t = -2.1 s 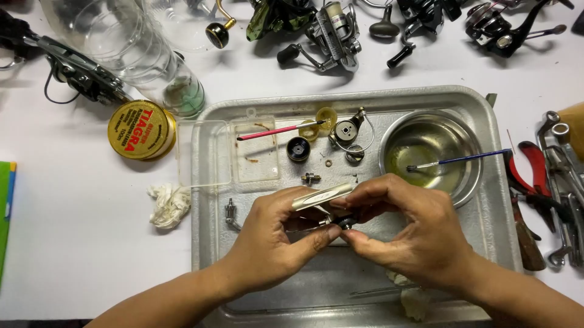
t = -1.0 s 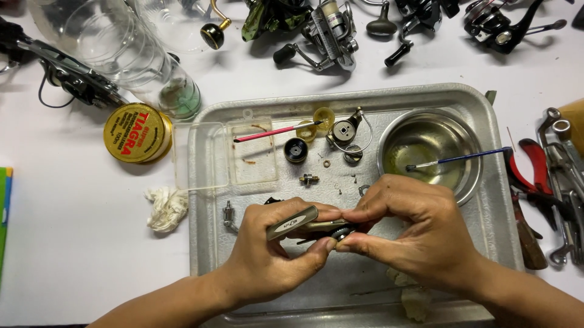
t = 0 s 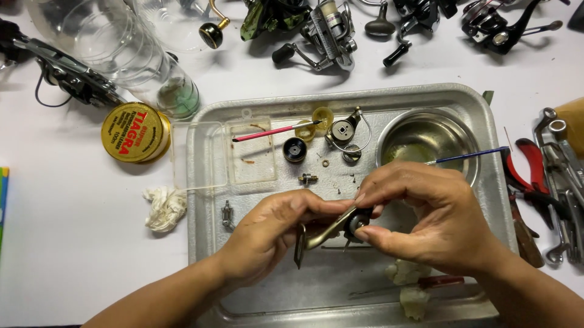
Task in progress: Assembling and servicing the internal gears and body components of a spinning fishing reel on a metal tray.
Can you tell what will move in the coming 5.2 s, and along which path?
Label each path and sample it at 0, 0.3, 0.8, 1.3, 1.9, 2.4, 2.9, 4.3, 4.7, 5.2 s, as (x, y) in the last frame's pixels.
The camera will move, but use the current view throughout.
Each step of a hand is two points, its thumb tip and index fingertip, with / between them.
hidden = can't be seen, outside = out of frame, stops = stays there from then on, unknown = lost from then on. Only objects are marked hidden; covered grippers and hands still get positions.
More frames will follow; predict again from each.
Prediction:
bronze spinning reel body: (338, 225) (332, 239) (330, 231) (332, 230) (332, 229) (339, 220) (333, 209) (352, 272) (351, 268) (349, 252)
round metal drive gear with axle: (359, 225) (350, 234) (337, 219) (337, 217) (339, 217) hidden hidden hidden hidden hidden
left hand: (304, 201)/(342, 210) (328, 233)/(329, 213) (327, 233)/(337, 204) (323, 222)/(327, 205) (320, 220)/(325, 205) (319, 211)/(318, 210) (321, 213)/(311, 218) (348, 282)/(349, 254) (344, 274)/(346, 251) (341, 258)/(344, 237)
right hand: (354, 233)/(361, 208) (347, 245)/(355, 226) (342, 230)/(341, 215) (340, 229)/(336, 213) (348, 222)/(343, 212) (345, 232)/(341, 202) (340, 233)/(332, 211) (355, 303)/(359, 272) (358, 306)/(358, 265) (371, 276)/(356, 246)

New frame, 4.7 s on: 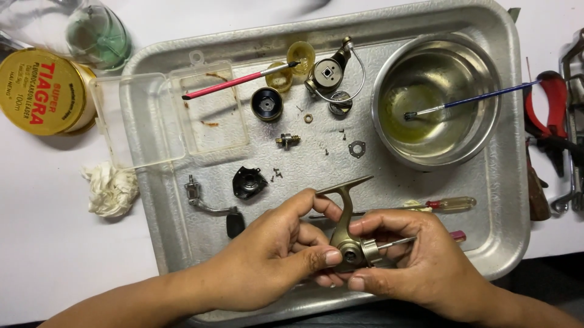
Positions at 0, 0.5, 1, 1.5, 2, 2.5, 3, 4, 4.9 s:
bronze spinning reel body: (345, 243) (343, 227) (342, 236) (341, 238) (345, 238) (343, 239) (349, 251) (341, 229) (340, 228)
left hand: (338, 256)/(340, 226) (334, 241)/(337, 212) (341, 266)/(355, 232) (336, 265)/(349, 239) (335, 266)/(343, 235) (331, 261)/(339, 237) (332, 273)/(343, 250) (323, 254)/(324, 233) (329, 253)/(332, 228)
right hand: (353, 282)/(352, 235) (367, 250)/(351, 215) (364, 247)/(359, 231) (362, 251)/(366, 234) (369, 257)/(366, 228) (366, 251)/(369, 224) (347, 261)/(380, 258) (370, 257)/(349, 206) (349, 252)/(330, 211)

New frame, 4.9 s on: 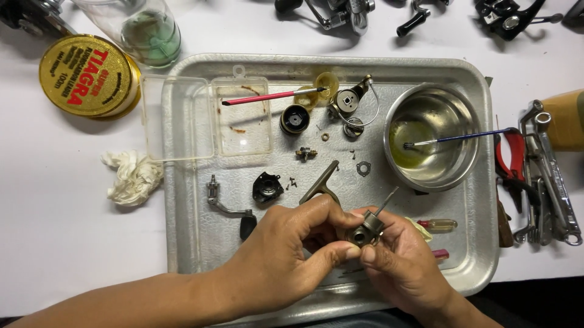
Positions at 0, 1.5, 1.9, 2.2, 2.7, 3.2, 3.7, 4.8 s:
bronze spinning reel body: (360, 230) (360, 196) (364, 199) (361, 197) (363, 203) (360, 200) (355, 200) (348, 208)
round metal drive gear with axle: hidden (369, 207) (375, 211) (376, 210) (382, 216) (400, 213) (390, 210) (356, 218)
left hand: (354, 249)/(356, 228) (350, 219)/(351, 197) (352, 224)/(344, 204) (347, 220)/(346, 199) (348, 220)/(354, 176) (353, 225)/(359, 183) (353, 231)/(354, 181) (352, 240)/(353, 195)
right hand: (367, 250)/(344, 218) (368, 214)/(369, 192) (376, 219)/(378, 198) (378, 214)/(379, 198) (382, 215)/(390, 210) (409, 214)/(391, 208) (397, 218)/(395, 202) (366, 230)/(363, 221)

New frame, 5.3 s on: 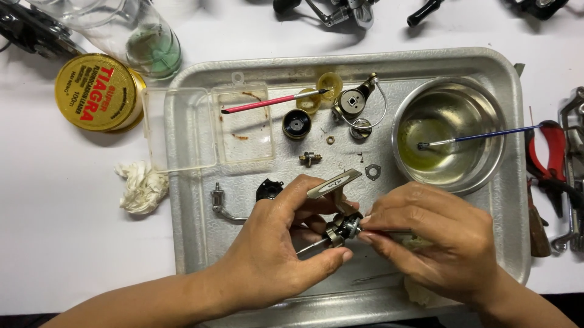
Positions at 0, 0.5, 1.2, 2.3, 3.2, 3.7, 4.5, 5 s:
bronze spinning reel body: (341, 220) (337, 220) (331, 217) (335, 212) (330, 207) (335, 211) (338, 206) (334, 196)
round metal drive gear with axle: (353, 227) (350, 225) (349, 225) (350, 221) (347, 219) (349, 222) (349, 221) (344, 211)
left hand: (349, 255)/(343, 201) (352, 259)/(334, 211) (354, 241)/(355, 210) (345, 234)/(355, 204) (337, 228)/(353, 200) (357, 242)/(361, 208) (356, 241)/(365, 201) (328, 210)/(349, 182)
right hand: (359, 234)/(366, 225) (353, 237)/(354, 227) (355, 238)/(361, 219) (353, 233)/(360, 207) (353, 243)/(355, 208) (342, 230)/(363, 219) (340, 227)/(372, 218) (345, 220)/(353, 203)

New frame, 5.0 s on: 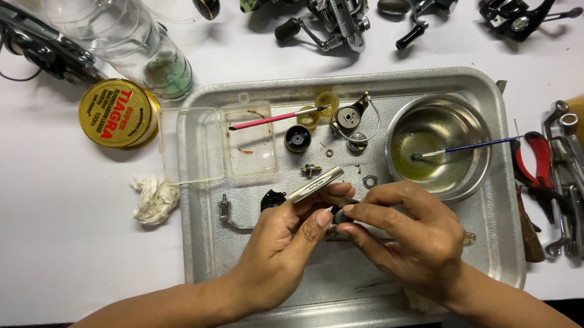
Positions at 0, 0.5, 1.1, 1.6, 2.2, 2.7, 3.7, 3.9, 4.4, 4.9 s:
bronze spinning reel body: (332, 203) (337, 220) (335, 222) (334, 221) (334, 218) (340, 217) (351, 209) stops
round metal drive gear with axle: (341, 217) (348, 223) (349, 223) (347, 219) (347, 216) (351, 223) (351, 221) (352, 225) (351, 220) (351, 220)
left hand: (327, 215)/(346, 190) (340, 223)/(353, 206) (335, 217)/(348, 204) (332, 214)/(345, 203) (331, 214)/(344, 201) (316, 200)/(332, 206) (344, 232)/(348, 199) (345, 233)/(350, 204) (343, 225)/(351, 203) (342, 225)/(348, 202)
right hand: (343, 225)/(350, 209) (348, 231)/(355, 221) (352, 234)/(353, 225) (354, 228)/(347, 216) (352, 230)/(349, 215) (350, 235)/(353, 212) (361, 225)/(385, 201) (358, 240)/(407, 180) (354, 236)/(383, 203) (350, 234)/(381, 196)

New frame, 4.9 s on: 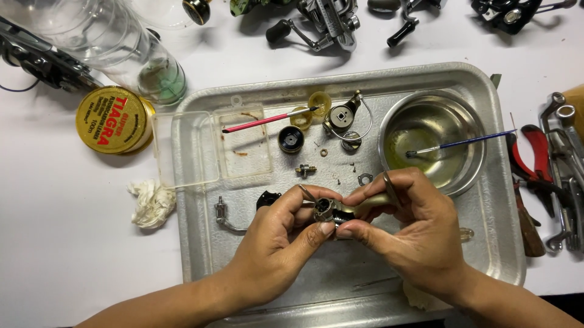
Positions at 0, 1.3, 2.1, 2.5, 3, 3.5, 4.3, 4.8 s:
bronze spinning reel body: (339, 210) (343, 216) (353, 233) (355, 231) (352, 221) (324, 213) (330, 208) (324, 210)
round metal drive gear with axle: (343, 220) (345, 227) hidden hidden hidden (338, 223) (363, 214) (372, 205)
left hand: (332, 225)/(340, 202) (339, 232)/(346, 211) (335, 231)/(344, 214) (341, 252)/(344, 226) (332, 234)/(337, 212) (331, 229)/(337, 205) (324, 211)/(342, 208) (319, 217)/(311, 204)
right hand: (342, 234)/(372, 195) (342, 245)/(364, 206) (353, 245)/(375, 236) (363, 229)/(375, 217) (356, 231)/(367, 211) (339, 228)/(340, 216) (364, 221)/(366, 205) (376, 212)/(376, 198)

